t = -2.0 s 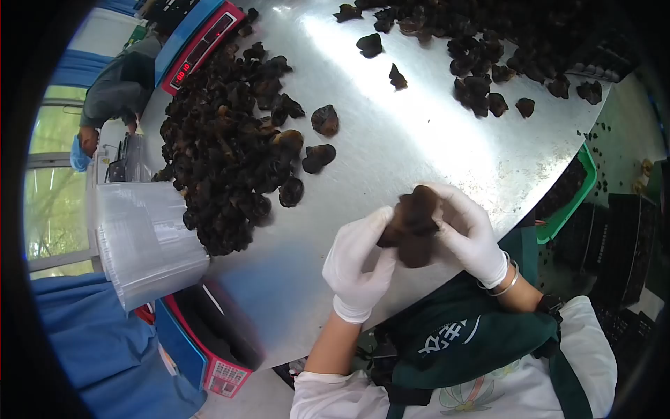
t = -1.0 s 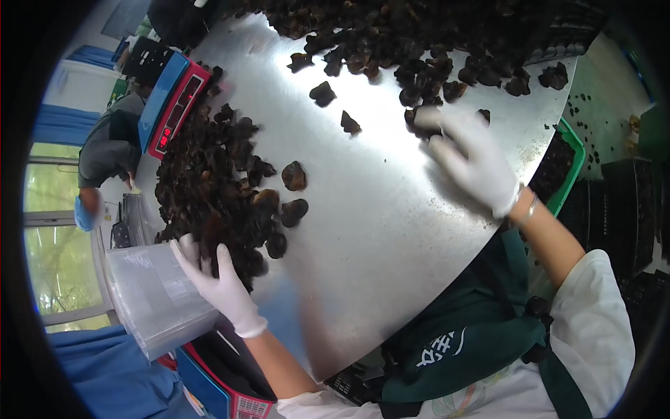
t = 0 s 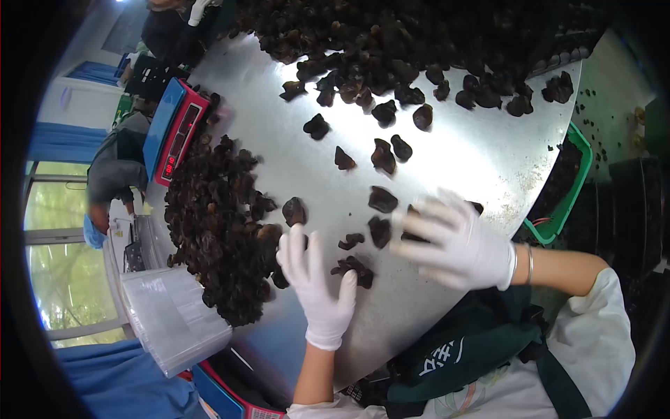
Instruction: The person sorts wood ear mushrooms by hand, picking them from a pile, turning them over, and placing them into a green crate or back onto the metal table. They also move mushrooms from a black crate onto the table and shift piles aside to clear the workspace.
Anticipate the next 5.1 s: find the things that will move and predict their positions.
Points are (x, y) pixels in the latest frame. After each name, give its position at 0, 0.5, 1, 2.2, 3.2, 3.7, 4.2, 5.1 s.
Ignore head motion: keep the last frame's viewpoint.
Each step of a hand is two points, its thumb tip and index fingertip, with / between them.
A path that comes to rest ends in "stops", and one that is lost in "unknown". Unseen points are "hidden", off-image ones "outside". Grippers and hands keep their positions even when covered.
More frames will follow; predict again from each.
round brown wood ear mushroom: (294, 212) (294, 212) (283, 188) hidden hidden hidden hidden hidden
black wood ear mushroom: (316, 127) (316, 127) (316, 127) (316, 127) (371, 167) hidden hidden hidden
left hand: (354, 274)/(320, 233) (460, 312)/(479, 287) (269, 220)/(269, 198) (302, 125)/(292, 110) (350, 207)/(369, 185) (404, 102)/(389, 85) (359, 107)/(351, 81) (453, 211)/(464, 191)
right hand: (427, 267)/(397, 240) (373, 147)/(362, 128) (461, 128)/(448, 120) (433, 133)/(430, 127) (462, 172)/(464, 159) (472, 96)/(465, 79) (435, 57)/(432, 49) (407, 138)/(398, 117)

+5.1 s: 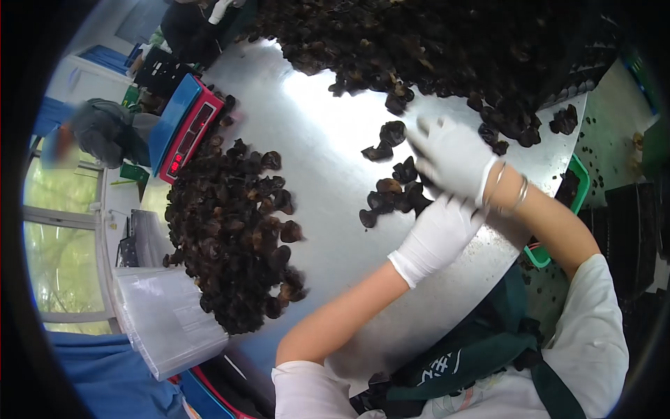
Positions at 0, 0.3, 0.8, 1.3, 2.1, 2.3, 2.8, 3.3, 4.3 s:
left hand: (463, 233)/(475, 214) (431, 238)/(431, 207) (224, 239)/(220, 223) (407, 276)/(417, 253) (237, 214)/(236, 200) (308, 214)/(310, 195) (355, 78)/(329, 68) (401, 122)/(384, 94) (326, 282)/(320, 257)
right hand: (426, 160)/(419, 140) (399, 229)/(376, 215) (389, 158)/(378, 139) (330, 176)/(317, 153) (484, 154)/(482, 120) (544, 158)/(545, 144) (442, 40)/(448, 15) (447, 174)/(440, 135) (424, 296)/(421, 249)

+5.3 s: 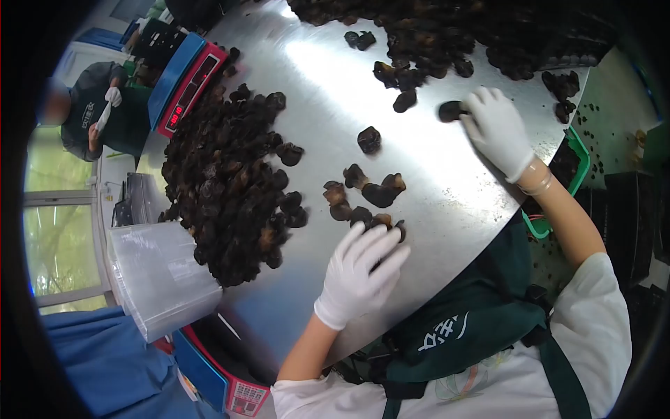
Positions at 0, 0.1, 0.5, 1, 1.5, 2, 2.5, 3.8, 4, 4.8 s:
oval wood ear mushroom: (451, 111) (478, 114) hidden hidden hidden hidden hidden hidden hidden hidden
small brown wood ear mushroom: (355, 176) (355, 176) (355, 176) (335, 180) hidden hidden hidden hidden hidden hidden
large lobed wood ear mushroom: hidden hidden hidden hidden hidden hidden hidden hidden (424, 53) (418, 78)
left hand: (390, 265)/(403, 250) (387, 278)/(401, 265) (342, 234)/(339, 213) (340, 189)/(332, 165) (349, 214)/(356, 181) (336, 225)/(331, 203) (320, 210)/(304, 183) (266, 163)/(256, 144) (322, 135)/(307, 104) (388, 144)/(365, 111)
right hand: (467, 117)/(469, 107) (497, 119)/(499, 112) (553, 126)/(550, 114) (349, 177)/(345, 173) (566, 134)/(563, 118) (394, 184)/(389, 178) (426, 243)/(425, 165) (423, 83)/(406, 63) (450, 63)/(442, 46) (425, 82)/(417, 66)

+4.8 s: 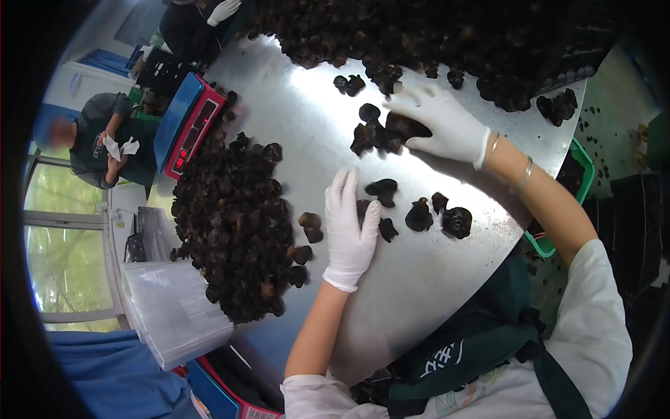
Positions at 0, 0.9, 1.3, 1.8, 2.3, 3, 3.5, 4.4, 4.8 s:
large lobed wood ear mushroom: (406, 126) (440, 197) (437, 182) (463, 178) (337, 254) hidden hidden hidden hidden
brown wood ear mushroom: hidden (380, 206) (374, 209) (352, 231) hidden hidden hidden hidden hidden
folded wood ear mushroom: hidden hidden hidden hidden hidden (335, 229) (364, 215) (562, 142) (562, 142)
left hand: (376, 202)/(354, 169) (347, 242)/(340, 212) (369, 211)/(365, 190) (344, 234)/(343, 204) (429, 292)/(441, 269) (362, 281)/(370, 266) (290, 245)/(292, 231) (384, 211)/(353, 175) (352, 197)/(331, 168)
right hand: (412, 131)/(403, 114) (486, 191)/(473, 165) (439, 198)/(424, 172) (475, 174)/(447, 167) (348, 165)/(341, 133) (362, 212)/(338, 200) (391, 187)/(370, 210) (483, 147)/(480, 117) (387, 151)/(384, 137)

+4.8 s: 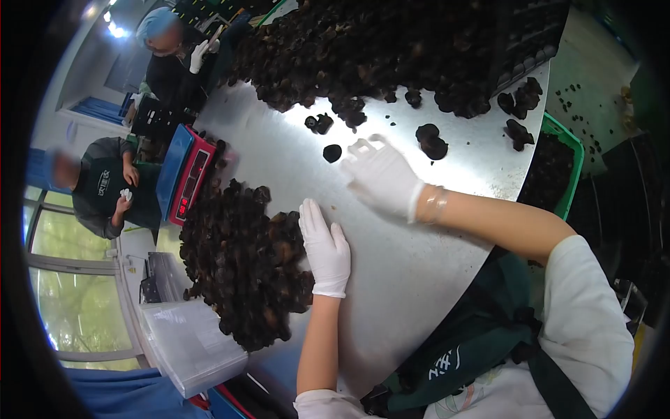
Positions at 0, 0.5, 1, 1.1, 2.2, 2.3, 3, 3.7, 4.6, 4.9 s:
small heap of wood ear mushrooms: (243, 260) (245, 263) (245, 263) (245, 263) (245, 263) (245, 263) (245, 263) (228, 262) (228, 246) (227, 255)
curled dark wood ear mushroom: (430, 141) (437, 185) (363, 261) (308, 268) hidden hidden hidden hidden hidden hidden
left hand: (334, 226)/(312, 203) (381, 241)/(361, 211) (351, 262)/(350, 254) (302, 271)/(302, 261) (363, 251)/(349, 220) unknown
right hand: (355, 182)/(351, 169) (457, 166)/(410, 158) (401, 256)/(386, 243) (386, 232)/(372, 208) (523, 140)/(518, 131) (439, 137)/(433, 122) (365, 84)/(360, 51) (435, 163)/(422, 157) (362, 101)/(351, 67) (414, 119)/(405, 95)

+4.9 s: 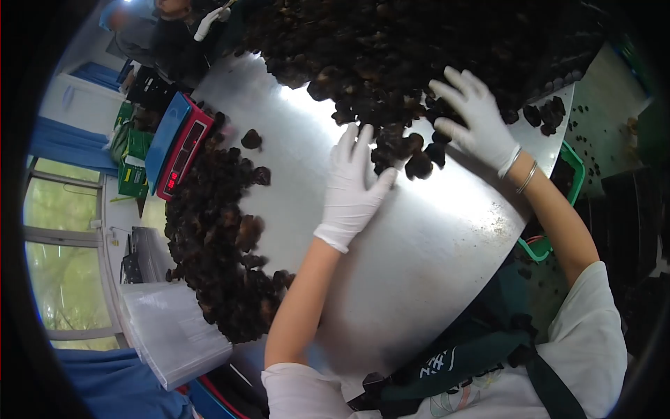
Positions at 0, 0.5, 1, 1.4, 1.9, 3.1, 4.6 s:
small tan wood ear mushroom: hidden hidden (466, 187) (466, 187) (466, 187) (324, 234) hidden
left hand: (386, 169)/(371, 133) (353, 250)/(352, 215) (260, 265)/(253, 241) (276, 251)/(243, 228) (420, 236)/(430, 213) (308, 241)/(308, 222) (358, 210)/(344, 171)
right hand: (443, 118)/(438, 91) (457, 185)/(444, 159) (383, 195)/(377, 177) (580, 176)/(590, 159) (484, 202)/(482, 186) (542, 181)/(549, 154) (580, 161)/(567, 143)

